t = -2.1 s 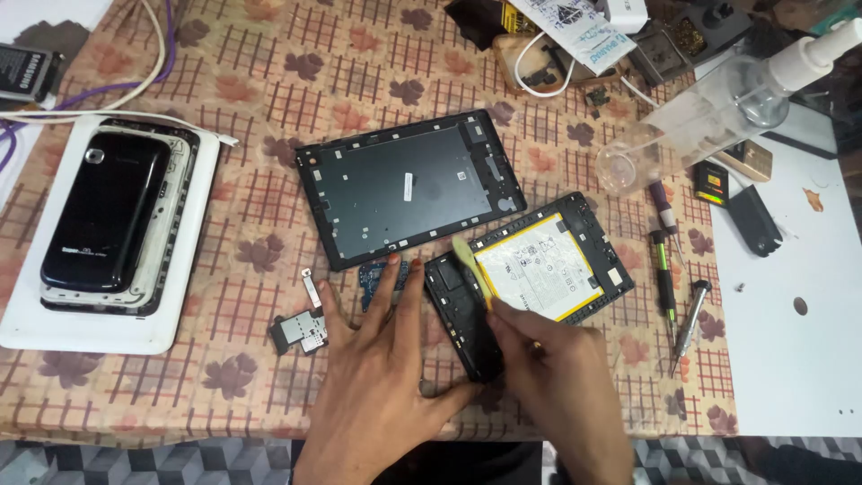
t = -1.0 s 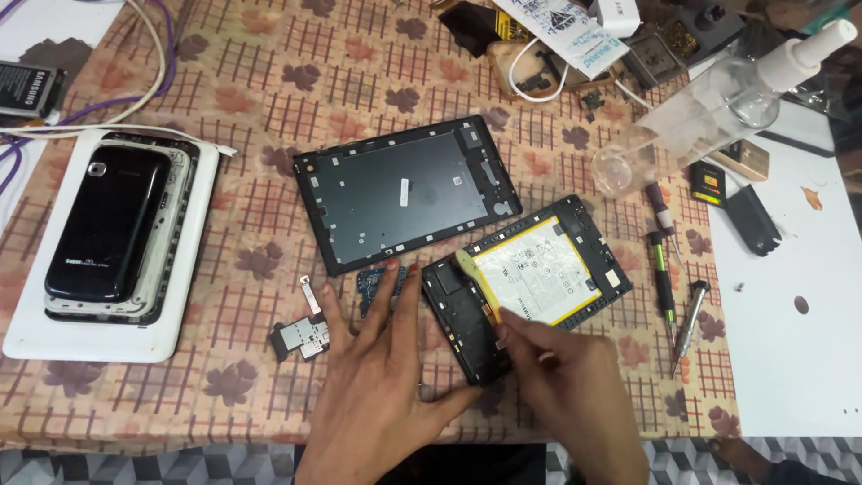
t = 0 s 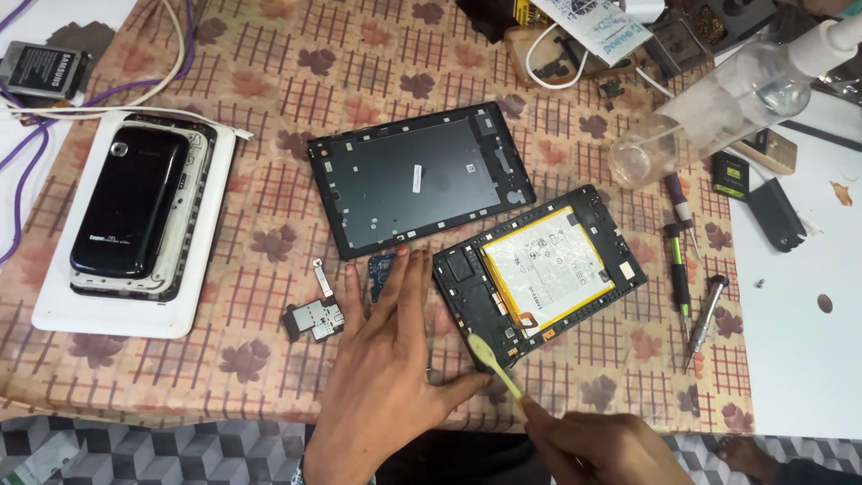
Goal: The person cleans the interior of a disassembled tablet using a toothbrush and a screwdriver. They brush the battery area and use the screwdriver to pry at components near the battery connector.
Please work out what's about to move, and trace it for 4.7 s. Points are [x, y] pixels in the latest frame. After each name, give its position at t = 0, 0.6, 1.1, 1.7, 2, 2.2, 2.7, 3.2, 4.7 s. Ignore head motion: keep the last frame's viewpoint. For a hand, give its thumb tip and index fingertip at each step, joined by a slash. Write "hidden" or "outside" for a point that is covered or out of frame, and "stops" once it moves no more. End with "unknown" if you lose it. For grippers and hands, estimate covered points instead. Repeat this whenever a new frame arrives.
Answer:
yellow toothbrush: [516, 392] [520, 405] [476, 343] [500, 365] [499, 365] [499, 361] [497, 360] [494, 357] [558, 339]
opened tablet body with yellow-edged battery: [539, 278] [539, 278] [539, 278] [539, 278] [539, 278] [539, 278] [539, 278] [539, 278] [520, 279]
left hand: [489, 385]/[409, 256] [485, 379]/[408, 255] [480, 382]/[402, 260] [483, 381]/[404, 254] [487, 377]/[406, 254] [486, 381]/[407, 257] [485, 385]/[404, 259] [486, 383]/[399, 257] [463, 391]/[407, 261]
right hand: [534, 433]/[524, 415] [536, 439]/[531, 429] [502, 398]/[487, 357] [529, 414]/[510, 378] [537, 416]/[511, 379] [531, 406]/[509, 376] [537, 414]/[520, 396] [535, 410]/[524, 404] [518, 351]/[532, 343]

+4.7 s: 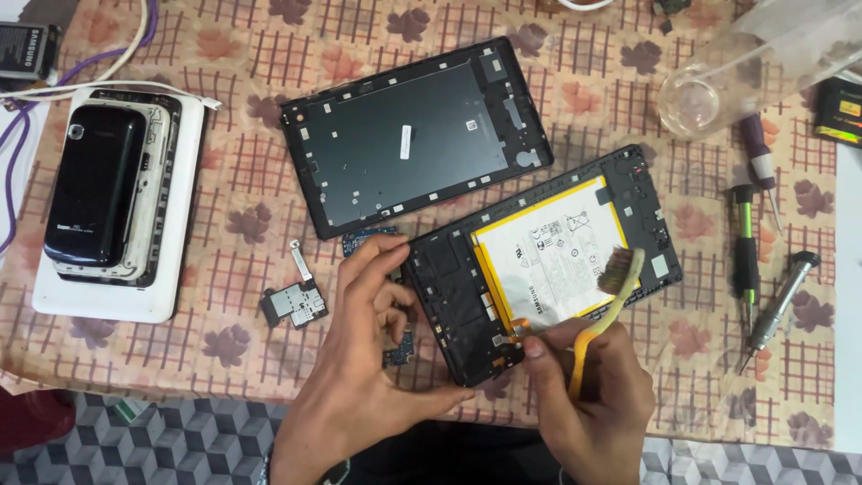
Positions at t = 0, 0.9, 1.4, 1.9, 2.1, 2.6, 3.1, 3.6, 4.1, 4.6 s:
yellow toothbrush: [587, 335] [594, 326] outside [840, 296] outside [588, 321] [591, 316] [771, 373] outside outside
silver precision screwdriver: [778, 306] [778, 306] [778, 306] [786, 284] [823, 287] [542, 330] [538, 324] [711, 374] outside outside
opened tablet body with yellow-edged battery: [540, 265] [553, 267] [559, 262] [559, 262] [559, 262] [559, 262] [559, 262] [561, 266] [550, 292] [611, 285]
left hand: [466, 395]/[396, 249] [474, 391]/[426, 272] [491, 387]/[425, 256] [501, 386]/[408, 232] [501, 388]/[415, 242] [496, 391]/[421, 277] [503, 396]/[424, 287] [504, 397]/[437, 279] [482, 413]/[482, 370] [578, 356]/[569, 325]
right hand: [537, 346]/[554, 339] [565, 348]/[556, 346] [798, 291]/[813, 313] [771, 308]/[786, 313] [803, 324]/[813, 327] [522, 338]/[533, 335] [518, 329]/[523, 314] [711, 378]/[690, 365] outside outside/[847, 360]

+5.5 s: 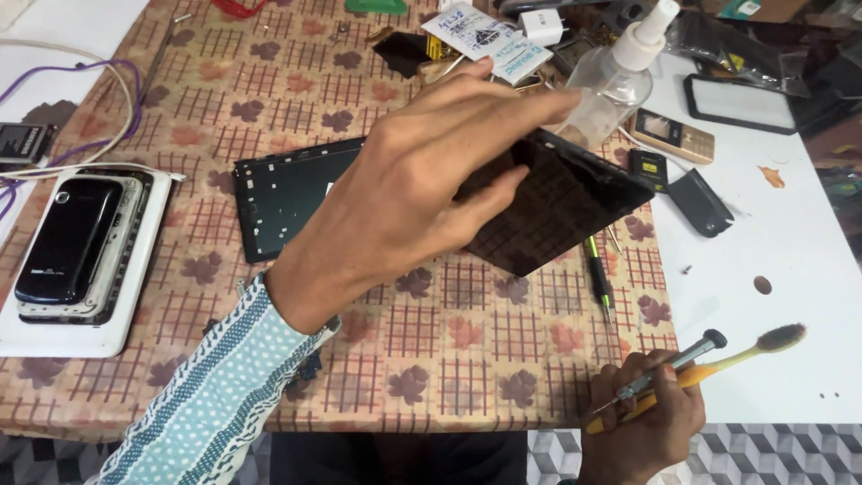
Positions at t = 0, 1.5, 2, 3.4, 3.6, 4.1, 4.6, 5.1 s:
yellow toothbrush: [698, 373] [679, 368] [683, 365] [685, 270] [566, 304] [426, 371] [439, 361] [453, 351]
silver precision screwdriver: [660, 370] [639, 369] [638, 363] [583, 282] stops
opened tablet body with yellow-edged battery: [552, 199] [530, 252] [415, 297] [434, 286] [438, 292] stops
left hand: [514, 181]/[552, 114] [497, 233]/[511, 214] [395, 378]/[351, 306] [398, 398]/[313, 272] [396, 394]/[310, 273] [393, 411]/[299, 281] [263, 399]/[161, 326] [271, 355]/[204, 299]
right hand: [668, 368]/[651, 357] [656, 368]/[637, 357] [656, 362]/[635, 360] [663, 282]/[633, 286] [556, 343]/[558, 305] [451, 400]/[433, 359] [460, 388]/[451, 360] [474, 378]/[464, 352]

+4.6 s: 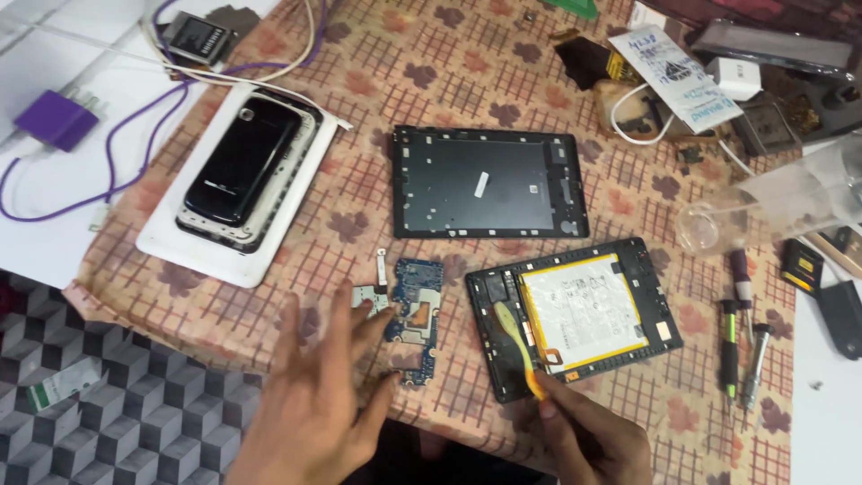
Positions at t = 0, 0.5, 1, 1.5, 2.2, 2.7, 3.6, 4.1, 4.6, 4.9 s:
yellow toothbrush: [531, 376] [545, 370] [517, 371] [502, 332] [506, 347] [516, 392] [505, 341] [503, 353] [509, 357] [510, 365]
left hand: [395, 370]/[338, 274] [444, 340]/[401, 266] [519, 404]/[445, 274] [521, 415]/[443, 255] [523, 416]/[449, 254] [516, 416]/[454, 257] stops
right hand: [548, 409]/[543, 379] [564, 404]/[554, 374] [533, 406]/[531, 374] [525, 389]/[514, 344] [531, 405]/[518, 365] [530, 439]/[507, 397] [520, 389]/[528, 371] [530, 405]/[520, 372] [540, 412]/[524, 371] [542, 421]/[530, 380]

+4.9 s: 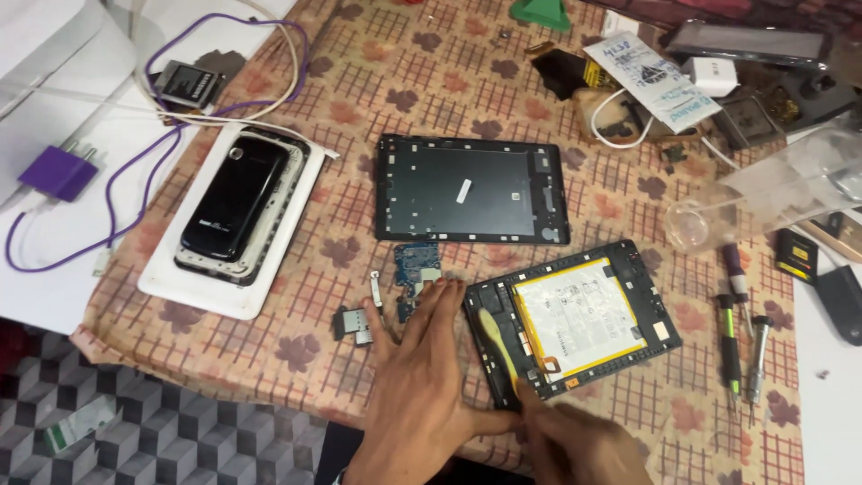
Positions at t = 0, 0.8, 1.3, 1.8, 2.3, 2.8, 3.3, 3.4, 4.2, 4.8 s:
yellow toothbrush: [513, 376] [521, 392] [529, 396] [524, 390] [671, 377] [844, 388] [805, 354] [803, 349] [631, 435] [568, 453]
silver precision screwdriver: [757, 358] [757, 358] [757, 358] [757, 358] [757, 358] [757, 358] [772, 345] [768, 346] [578, 393] [551, 412]
left hand: [521, 430]/[447, 280] [528, 427]/[449, 275] [528, 427]/[449, 278] [527, 428]/[449, 279] [525, 423]/[450, 280] [514, 421]/[444, 281] [513, 423]/[449, 282] [513, 422]/[448, 282] [534, 437]/[462, 297] [516, 409]/[463, 297]
right hand: [549, 430]/[534, 390] [562, 454]/[532, 392] [571, 451]/[538, 393] [572, 446]/[542, 391] [642, 411]/[653, 385] [787, 380]/[795, 393] [766, 366]/[770, 382] [768, 370]/[773, 382] [561, 382]/[561, 366] [523, 387]/[530, 371]

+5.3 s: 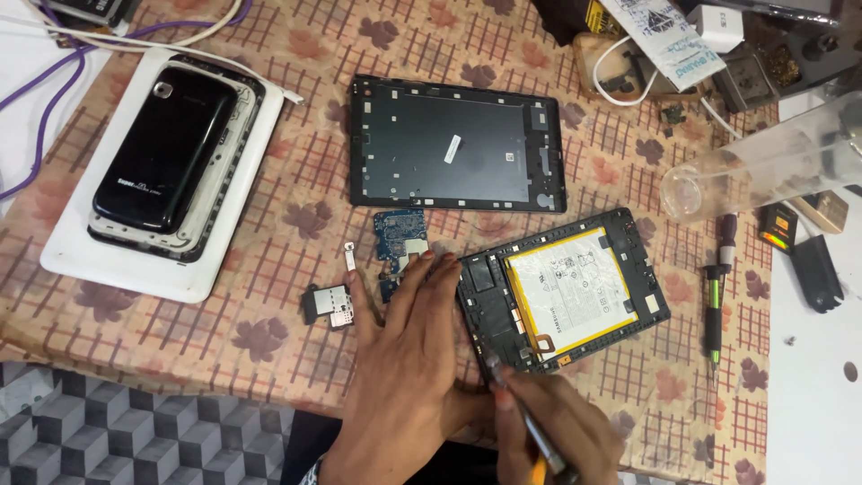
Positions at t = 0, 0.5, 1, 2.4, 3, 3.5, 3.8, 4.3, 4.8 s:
yellow toothbrush: [539, 470] [465, 466] [465, 460] [637, 459] [576, 482] outside outside [645, 392] [681, 430]
silver precision screwdriver: [531, 423] [497, 433] [499, 423] [636, 436] [523, 452] [521, 447] [510, 443] [589, 383] [613, 398]
left hand: [509, 390]/[442, 264] [471, 368]/[442, 273] [448, 367]/[443, 274] [530, 404]/[455, 266] [476, 335]/[440, 264] [466, 341]/[436, 258] [467, 373]/[455, 264] [500, 366]/[487, 264] [507, 346]/[488, 254]
right hand: [500, 376]/[510, 365] [468, 391]/[481, 374] [470, 385]/[480, 361] [679, 451]/[619, 434] [529, 452]/[526, 426] [519, 460]/[519, 430] [499, 446]/[503, 418] [586, 379]/[556, 373] [612, 386]/[602, 379]

